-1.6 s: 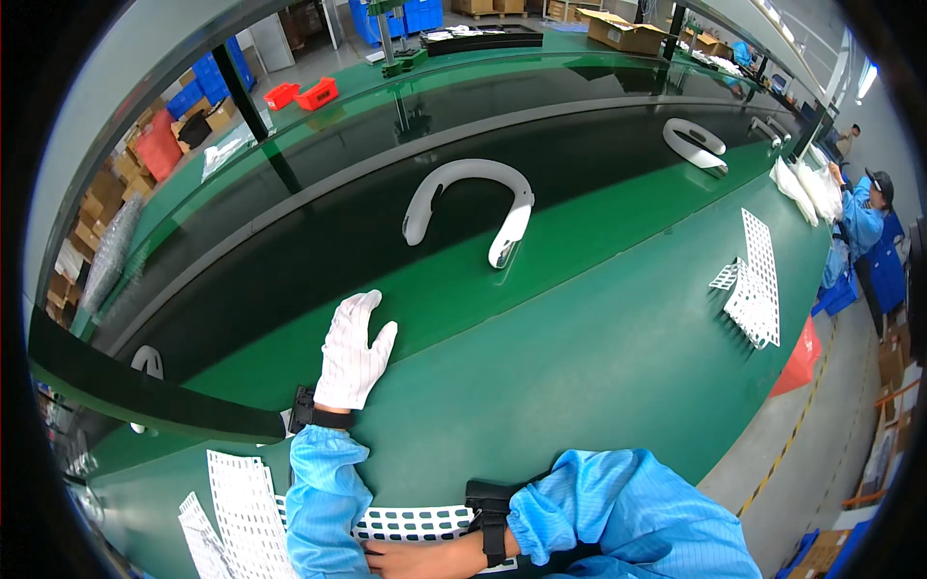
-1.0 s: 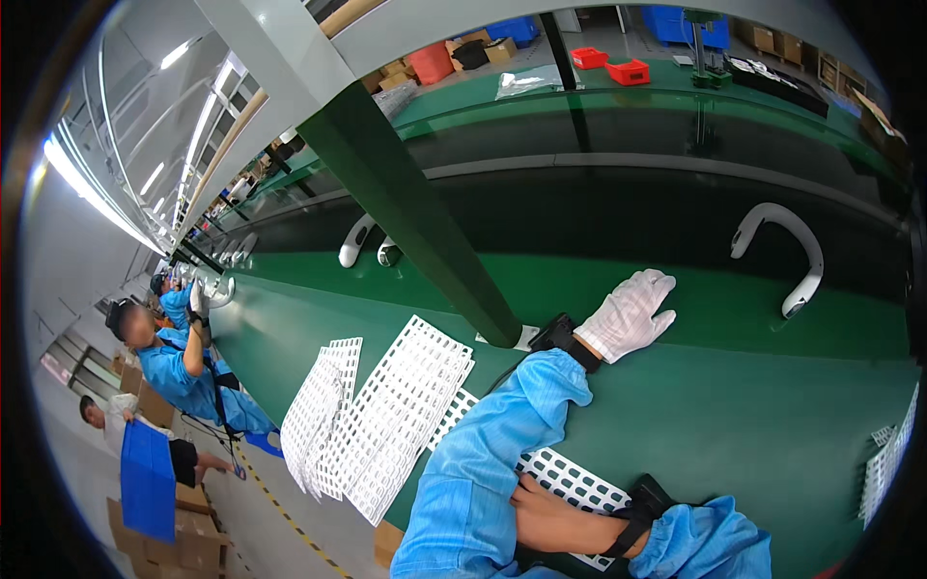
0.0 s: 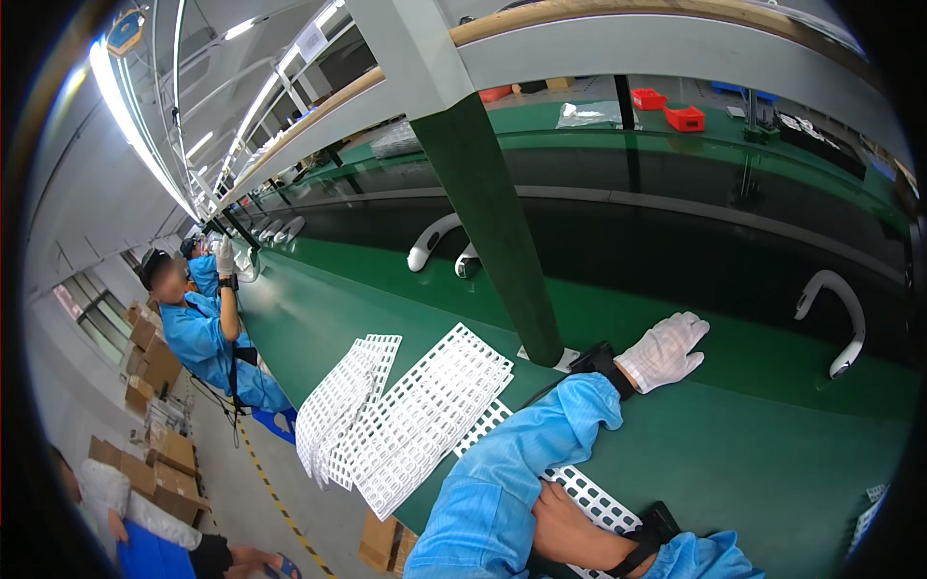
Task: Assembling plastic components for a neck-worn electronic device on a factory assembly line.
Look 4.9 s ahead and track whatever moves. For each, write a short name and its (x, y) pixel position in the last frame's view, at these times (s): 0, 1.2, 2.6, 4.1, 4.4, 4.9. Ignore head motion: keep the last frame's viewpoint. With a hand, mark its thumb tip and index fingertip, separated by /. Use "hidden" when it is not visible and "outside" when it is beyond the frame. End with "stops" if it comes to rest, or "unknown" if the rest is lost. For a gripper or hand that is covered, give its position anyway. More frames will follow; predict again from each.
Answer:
white U-shaped neck fan: (439, 234) (439, 234) (439, 234) (622, 272) (671, 367) (697, 376)
small white sticker: hidden hidden (678, 391) (734, 335) (783, 387) (716, 448)
left hand: (698, 358)/(702, 327) (698, 356)/(700, 328) (710, 355)/(719, 323) (659, 343)/(644, 318) (670, 470)/(662, 424) (670, 507)/(672, 440)
right hand: (523, 531)/(519, 501) (531, 533)/(524, 511) (680, 391)/(679, 384) (742, 335)/(739, 329) (794, 386)/(793, 372) (727, 448)/(736, 441)

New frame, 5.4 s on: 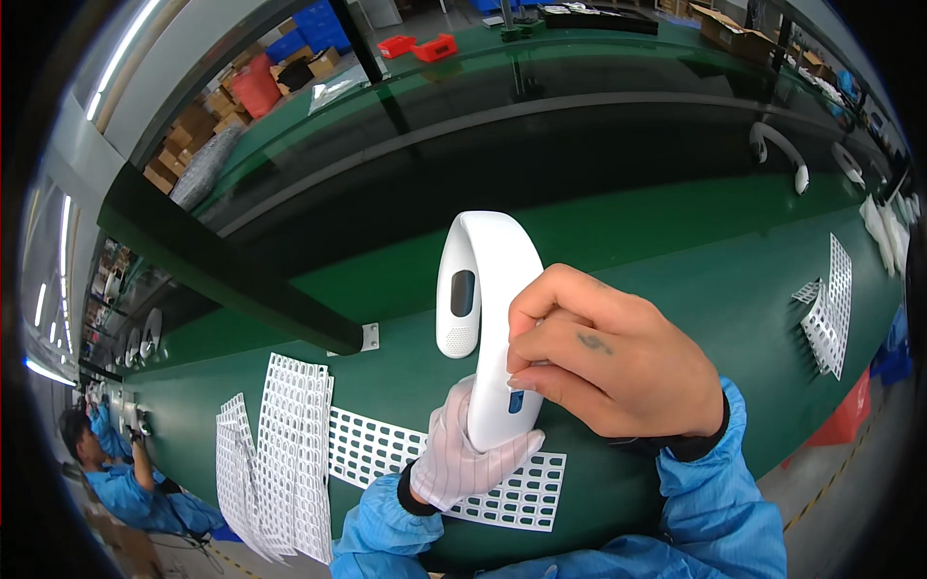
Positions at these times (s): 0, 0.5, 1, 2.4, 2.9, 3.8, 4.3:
white U-shaped neck fan: (495, 289) (500, 285) (495, 282) (439, 183) (444, 190) (580, 186) (580, 186)
left hand: (539, 439)/(494, 373) (536, 440)/(492, 374) (530, 436)/(486, 373) (479, 263)/(475, 243) (490, 276)/(482, 266) (486, 277)/(481, 270) (493, 283)/(491, 280)
right hand: (526, 379)/(542, 368) (523, 389)/(524, 372) (512, 378)/(518, 366) (517, 297)/(509, 271) (508, 361)/(505, 346) (500, 351)/(501, 348) (501, 364)/(502, 362)

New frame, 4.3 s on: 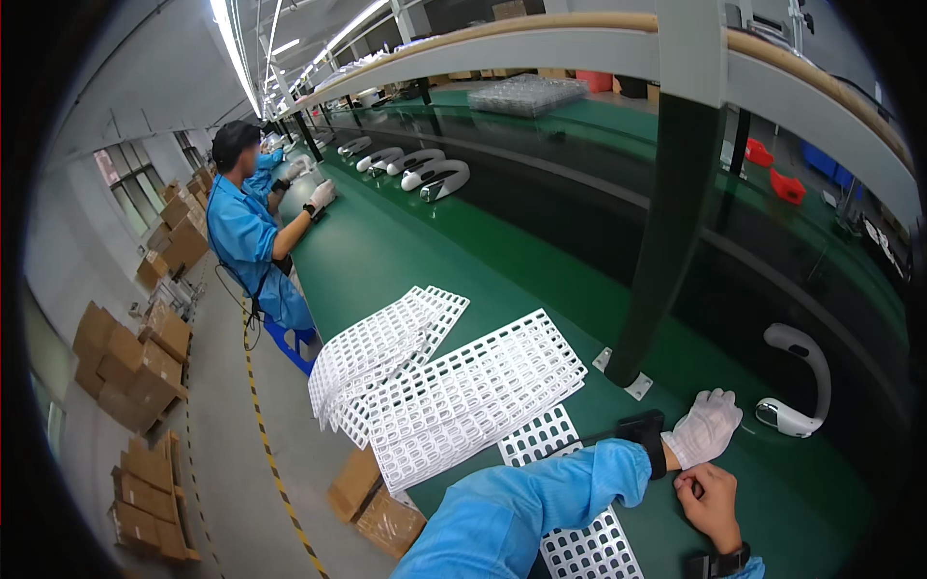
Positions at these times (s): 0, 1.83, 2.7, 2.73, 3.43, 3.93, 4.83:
left hand: (725, 424)/(725, 420) (738, 438)/(736, 438) (731, 446)/(728, 447) (731, 445)/(728, 446) (732, 440)/(729, 442) stops
right hand: (683, 484)/(685, 483) (652, 524)/(653, 516) outside/(593, 576) outside/(594, 577) outside/(594, 576) outside/(590, 575) (591, 577)/(587, 570)

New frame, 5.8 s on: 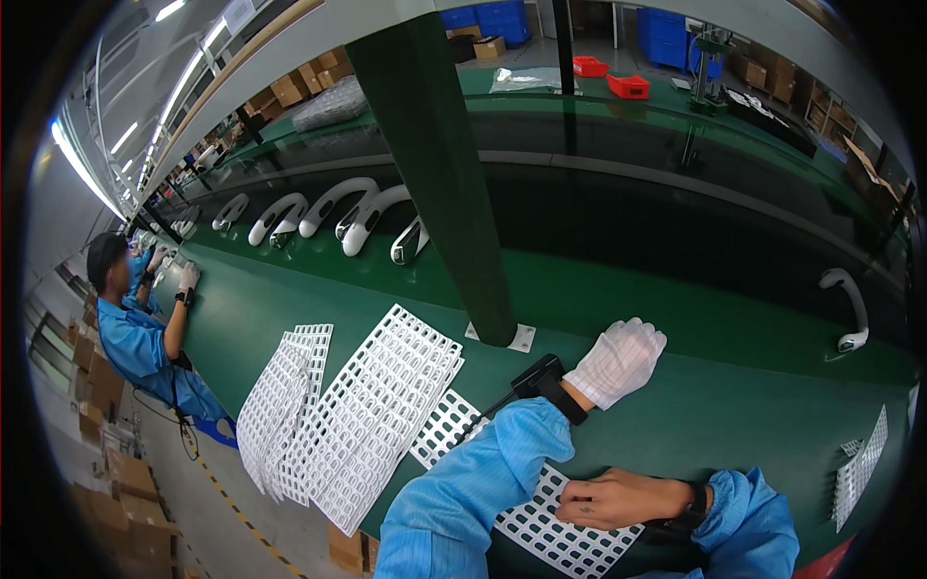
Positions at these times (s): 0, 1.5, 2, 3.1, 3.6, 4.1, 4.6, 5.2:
white U-shaped neck fan: (385, 207) (385, 207) (385, 207) (764, 327) (761, 406) (743, 373) (714, 370) (711, 371)
small white sticker: hidden hidden hidden hidden (768, 412) (721, 420) (712, 432) (708, 437)
left hand: (650, 347)/(645, 349) (647, 348)/(644, 350) (639, 329)/(641, 320) (665, 306)/(657, 282) (674, 357)/(669, 348) (670, 354)/(659, 337) (654, 353)/(646, 336) (658, 350)/(650, 334)
right hand: (572, 520)/(562, 514) (572, 518)/(555, 512) (564, 480)/(554, 474) (605, 530)/(599, 524) (773, 416)/(776, 403) (726, 411)/(728, 404) (713, 429)/(721, 423) (708, 435)/(718, 426)

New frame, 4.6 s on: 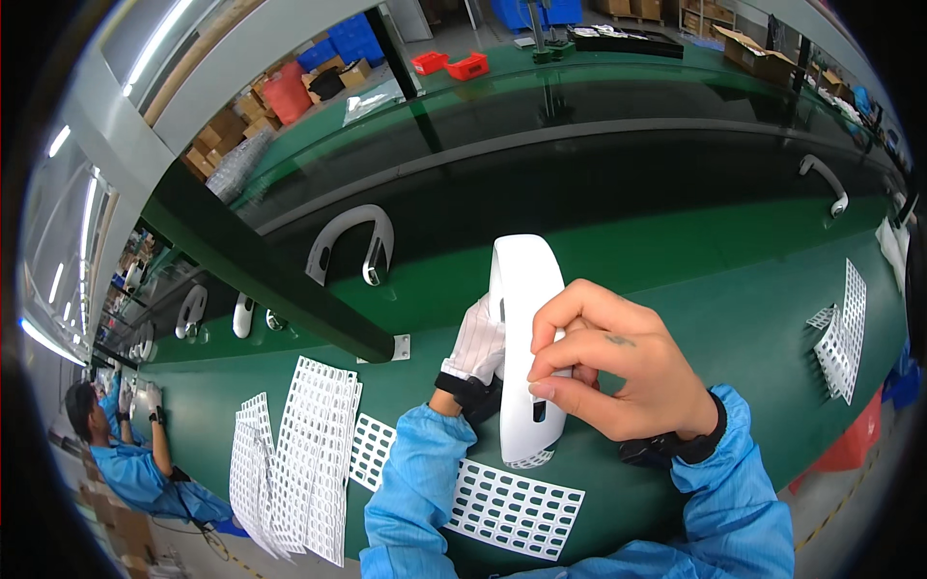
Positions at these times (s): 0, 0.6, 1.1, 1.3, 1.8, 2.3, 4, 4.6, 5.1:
white U-shaped neck fan: (524, 326) (527, 326) (526, 327) (525, 327) (525, 326) (558, 176) (752, 185) stops
white U-shaped neck fan: (352, 229) (352, 229) (352, 229) (352, 229) (352, 229) (352, 229) (475, 294) (539, 326) (524, 330)
small white sticker: (536, 391) (534, 397) (535, 397) (533, 396) (540, 372) hidden hidden hidden hidden
small white sticker: hidden hidden hidden hidden hidden hidden (546, 518) (564, 368) (542, 387)
left hand: (529, 315)/(519, 302) (531, 311)/(522, 299) (531, 313)/(522, 299) (532, 312)/(522, 298) (528, 306)/(525, 297) (539, 232)/(519, 231) (480, 309)/(471, 288) (508, 327)/(478, 319) (511, 329)/(477, 323)
right hand: (543, 386)/(537, 381) (541, 393)/(534, 385) (538, 393)/(535, 384) (537, 392)/(534, 383) (554, 362)/(536, 318) (548, 469)/(536, 460) (553, 531)/(541, 521) (565, 366)/(560, 351) (546, 379)/(545, 366)

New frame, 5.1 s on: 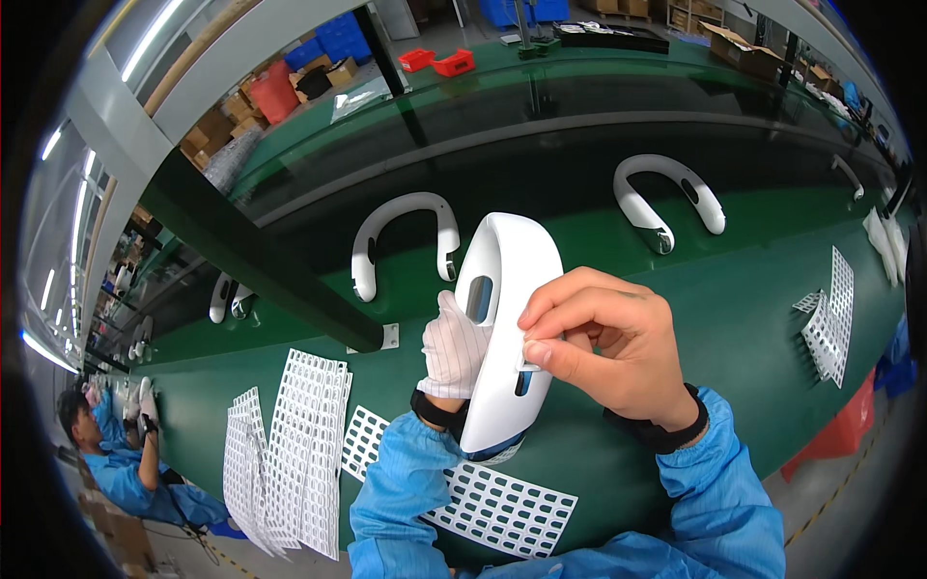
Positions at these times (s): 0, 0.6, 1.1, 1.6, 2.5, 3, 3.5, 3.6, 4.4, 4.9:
white U-shaped neck fan: (511, 316) (504, 314) (504, 314) (497, 309) (406, 189) (423, 212) (519, 182) stops
white U-shaped neck fan: (404, 216) (404, 216) (404, 216) (404, 216) (404, 216) (404, 216) (623, 168) (667, 167) (522, 382) (483, 375)
small white sticker: (530, 360) (513, 377) (510, 382) (506, 368) hidden hidden hidden hidden hidden hidden
small white sticker: hidden hidden hidden hidden hidden hidden hidden hidden (535, 413) (524, 393)
left hand: (499, 316)/(465, 311) (493, 314)/(457, 309) (493, 313)/(457, 310) (486, 317)/(469, 304) (401, 238)/(376, 237) (398, 242)/(382, 240) (536, 237)/(526, 240) (524, 230)/(516, 230) (482, 321)/(485, 306) (499, 328)/(490, 314)
right hand: (533, 352)/(532, 339) (521, 377)/(520, 364) (520, 381)/(520, 370) (503, 377)/(505, 357) (501, 483)/(487, 475) (503, 538)/(475, 521) (490, 515)/(479, 510) (473, 500)/(465, 495) (544, 417)/(538, 397) (537, 383)/(532, 370)

